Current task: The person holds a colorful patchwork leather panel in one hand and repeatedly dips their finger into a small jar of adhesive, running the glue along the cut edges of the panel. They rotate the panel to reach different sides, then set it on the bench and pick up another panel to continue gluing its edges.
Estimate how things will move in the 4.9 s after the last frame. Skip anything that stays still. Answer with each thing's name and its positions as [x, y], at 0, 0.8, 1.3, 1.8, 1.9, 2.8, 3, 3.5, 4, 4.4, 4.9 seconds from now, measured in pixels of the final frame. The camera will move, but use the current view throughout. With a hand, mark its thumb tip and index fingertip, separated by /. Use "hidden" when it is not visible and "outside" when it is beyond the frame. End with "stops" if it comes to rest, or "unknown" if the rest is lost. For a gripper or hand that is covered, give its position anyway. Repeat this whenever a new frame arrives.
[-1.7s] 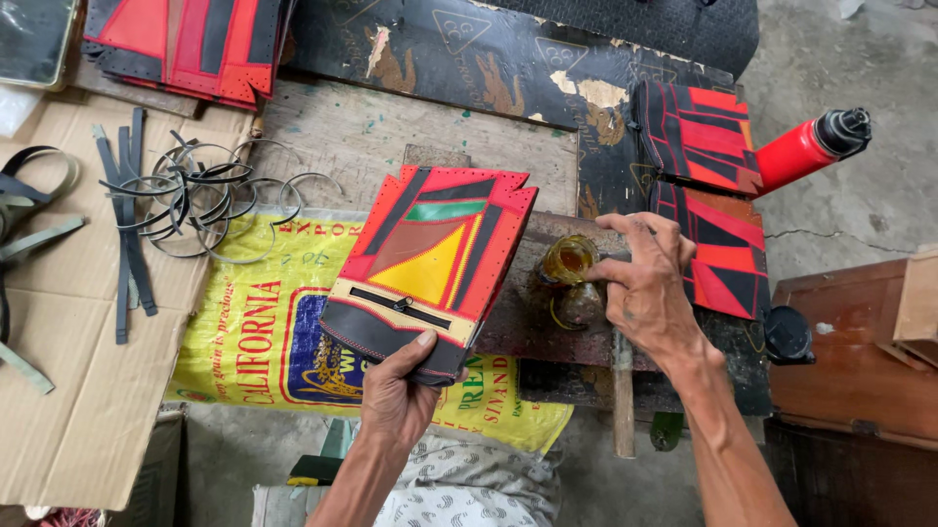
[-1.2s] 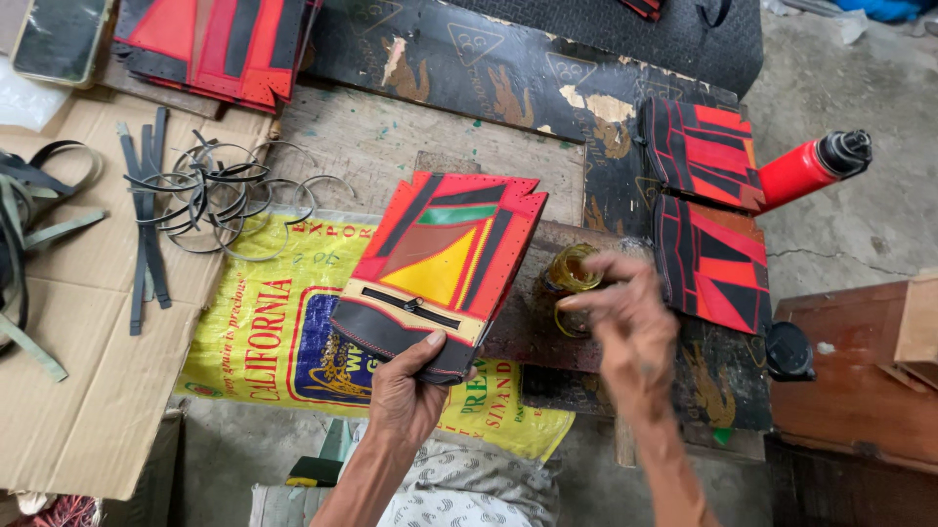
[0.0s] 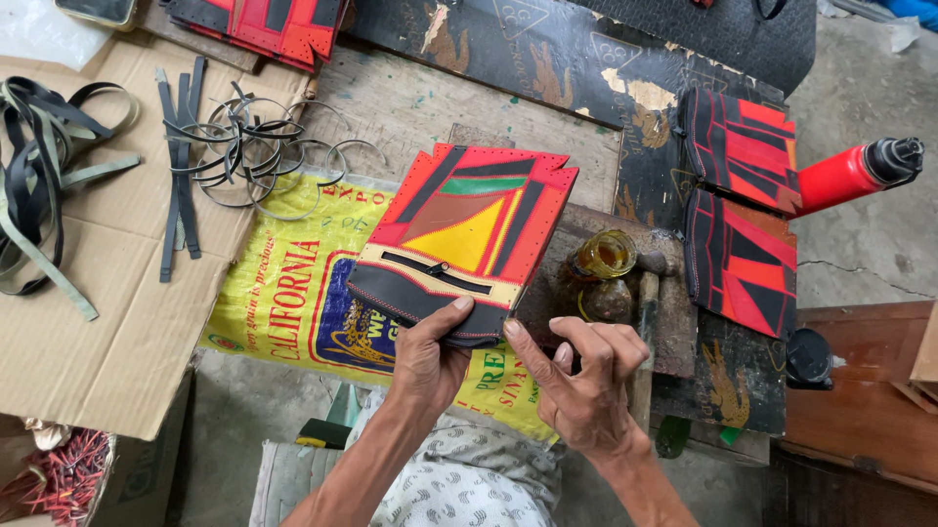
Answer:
patchwork leather pouch panel with zipper: [462, 239] [460, 245] [460, 250] [471, 261] [474, 264] [472, 263] [470, 261] [468, 254] [456, 230] [445, 242] [461, 246]
left hand: [460, 300]/[459, 283] [458, 306]/[460, 290] [455, 311]/[462, 301] [455, 327]/[458, 306] [456, 331]/[456, 303] [458, 330]/[454, 302] [461, 332]/[455, 302] [462, 327]/[451, 297] [458, 303]/[445, 274] [442, 310]/[431, 280] [440, 310]/[446, 290]
right hand: [560, 347]/[509, 327] [555, 339]/[520, 303] [561, 351]/[521, 316] [613, 297]/[579, 257] [628, 285]/[597, 245] [632, 276]/[605, 229] [593, 296]/[603, 224] [557, 334]/[580, 243] [533, 393]/[525, 312] [647, 294]/[610, 267] [648, 285]/[614, 278]

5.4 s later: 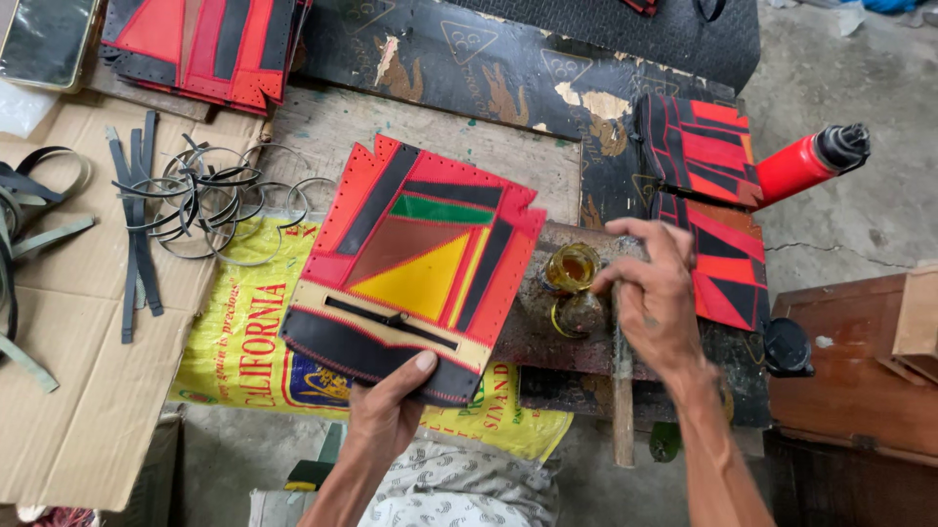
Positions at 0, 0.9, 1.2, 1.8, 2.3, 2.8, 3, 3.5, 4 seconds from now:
left hand: [424, 358]/[417, 326] [420, 385]/[420, 350] [422, 384]/[421, 350] [421, 383]/[421, 349] [424, 383]/[427, 352] [426, 379]/[429, 346] [431, 377]/[431, 343] [436, 375]/[438, 343] [437, 358]/[426, 327]
right hand: [621, 282]/[592, 286] [586, 318]/[571, 262] [592, 313]/[565, 275] [604, 320]/[561, 284] [595, 327]/[546, 302] [589, 328]/[537, 320] [594, 325]/[540, 313] [588, 342]/[536, 326] [617, 289]/[587, 282]

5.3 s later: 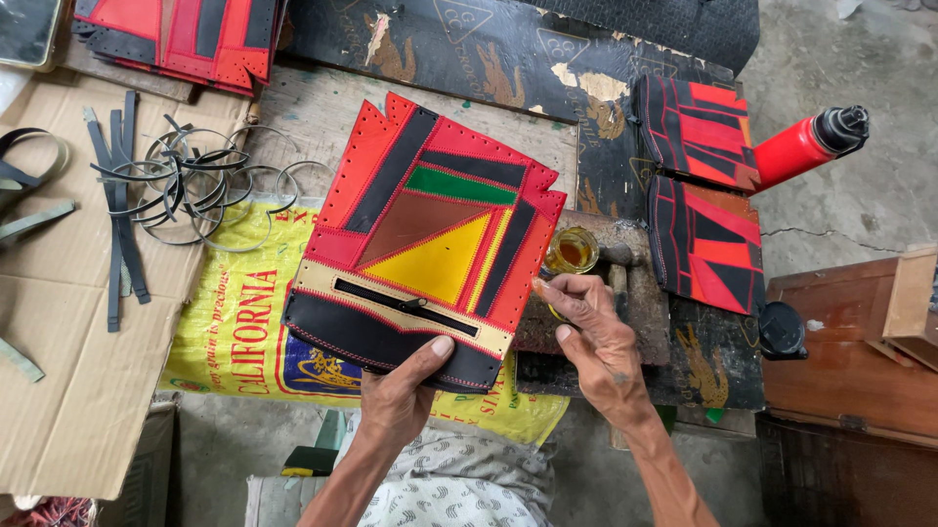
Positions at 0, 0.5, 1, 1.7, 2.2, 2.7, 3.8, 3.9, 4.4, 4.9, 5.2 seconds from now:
patchwork leather pouch panel with zipper: [425, 244] [425, 242] [429, 243] [426, 232] [426, 232] [417, 223] [429, 227] [428, 228] [429, 235] [431, 240] [443, 244]
left hand: [441, 344]/[431, 310] [441, 344]/[434, 313] [442, 344]/[435, 313] [446, 330]/[437, 302] [448, 330]/[439, 302] [448, 317]/[435, 288] [461, 315]/[447, 283] [460, 315]/[446, 283] [445, 308]/[434, 278] [441, 312]/[434, 283] [443, 315]/[436, 285]
right hand: [561, 332]/[536, 292] [564, 337]/[526, 306] [568, 338]/[530, 300] [571, 332]/[519, 322] [571, 332]/[517, 323] [571, 344]/[529, 330] [567, 337]/[516, 331] [562, 341]/[510, 340] [553, 348]/[514, 318] [566, 342]/[521, 314] [576, 334]/[559, 302]

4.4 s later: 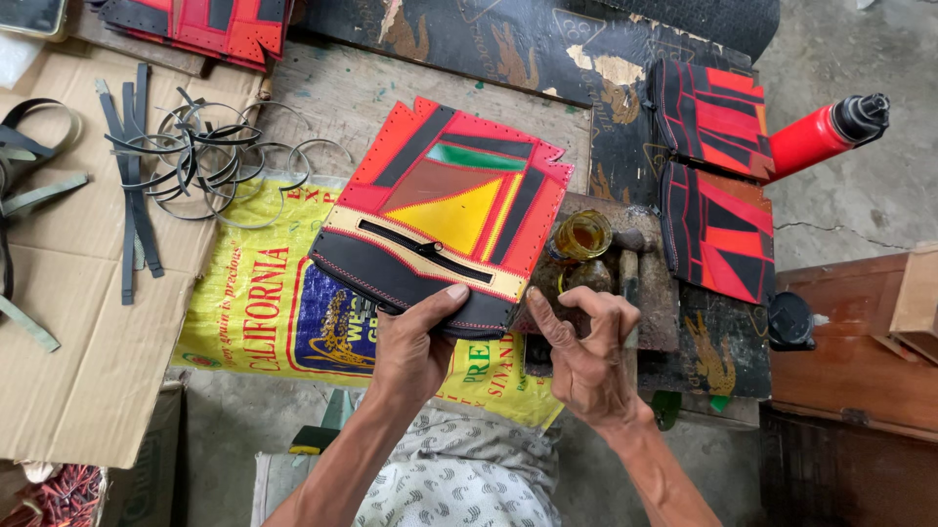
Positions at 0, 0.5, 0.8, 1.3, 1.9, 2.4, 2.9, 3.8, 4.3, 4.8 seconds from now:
patchwork leather pouch panel with zipper: [441, 217] [443, 222] [455, 226] [449, 215] [445, 210] [448, 222] [461, 238] [453, 225] [435, 206] [462, 229]
left hand: [456, 290]/[445, 260] [452, 294]/[445, 265] [453, 298]/[446, 267] [453, 300]/[444, 269] [463, 308]/[449, 274] [452, 301]/[439, 267] [450, 310]/[450, 287] [455, 301]/[440, 266] [451, 284]/[437, 255] [451, 288]/[443, 254]
right hand: [563, 333]/[525, 301] [576, 327]/[532, 297] [586, 318]/[571, 286] [546, 344]/[551, 257] [558, 345]/[546, 257] [554, 358]/[521, 302] [609, 277]/[570, 242] [560, 320]/[560, 238] [549, 354]/[511, 317] [567, 287]/[562, 249]

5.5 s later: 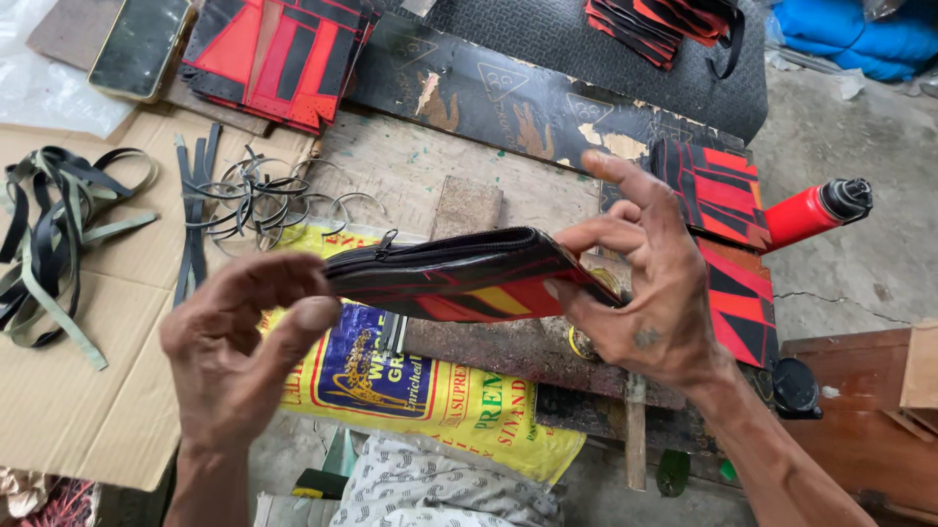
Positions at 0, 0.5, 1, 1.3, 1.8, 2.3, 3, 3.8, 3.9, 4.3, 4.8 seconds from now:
patchwork leather pouch panel with zipper: [462, 280] [479, 300] [539, 197] [487, 248] [433, 343] [430, 351] [439, 354] [458, 351] stops
left hand: [339, 288]/[327, 247] [252, 303]/[418, 160] [394, 363]/[420, 270] [443, 337]/[418, 281] [395, 380]/[396, 354] [388, 404]/[401, 374] [403, 415]/[419, 385] [418, 407]/[435, 378] stops
right hand: [548, 287]/[599, 160] [583, 318]/[644, 224] [627, 294]/[684, 211] [580, 288]/[601, 234] [627, 327]/[593, 299] [627, 322]/[596, 314] [595, 309]/[587, 291] [551, 342]/[568, 280] [548, 344]/[563, 285] [557, 344]/[546, 302] [565, 353]/[535, 321]

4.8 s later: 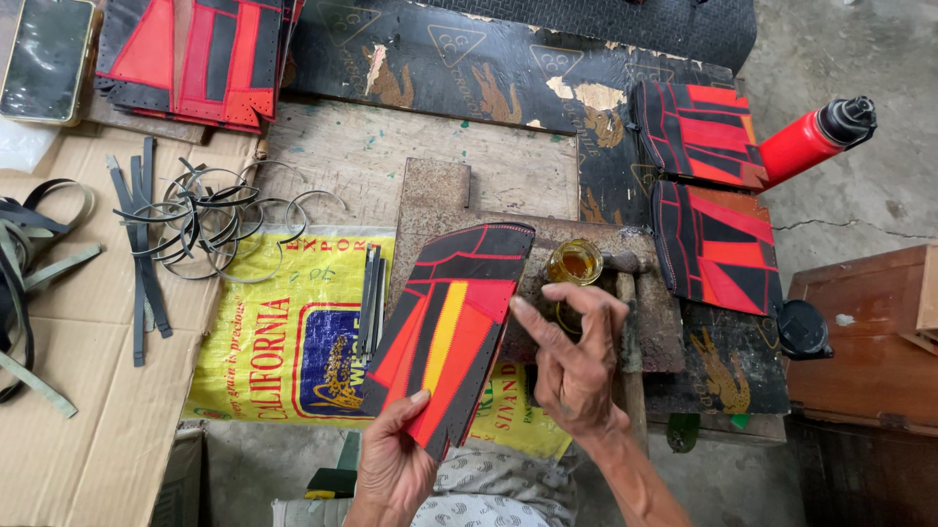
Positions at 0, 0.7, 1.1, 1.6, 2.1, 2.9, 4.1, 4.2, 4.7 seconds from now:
patchwork leather pouch panel with zipper: [448, 331] [452, 334] [461, 315] [469, 320] [474, 321] [482, 315] [479, 323] [480, 329] [426, 344]
left hand: [417, 394]/[436, 363] [415, 400]/[439, 365] [412, 388]/[430, 374] [427, 387]/[445, 362] [435, 382]/[450, 356] [446, 380]/[462, 350] [441, 389]/[457, 363] [438, 390]/[455, 363] [411, 410]/[395, 365]
right hand: [554, 330]/[516, 303] [611, 296]/[572, 273] [619, 277]/[590, 275] [539, 381]/[528, 307] [556, 400]/[517, 356] [563, 408]/[518, 390] [567, 357]/[521, 335] [581, 320]/[543, 285] [627, 294]/[585, 271]

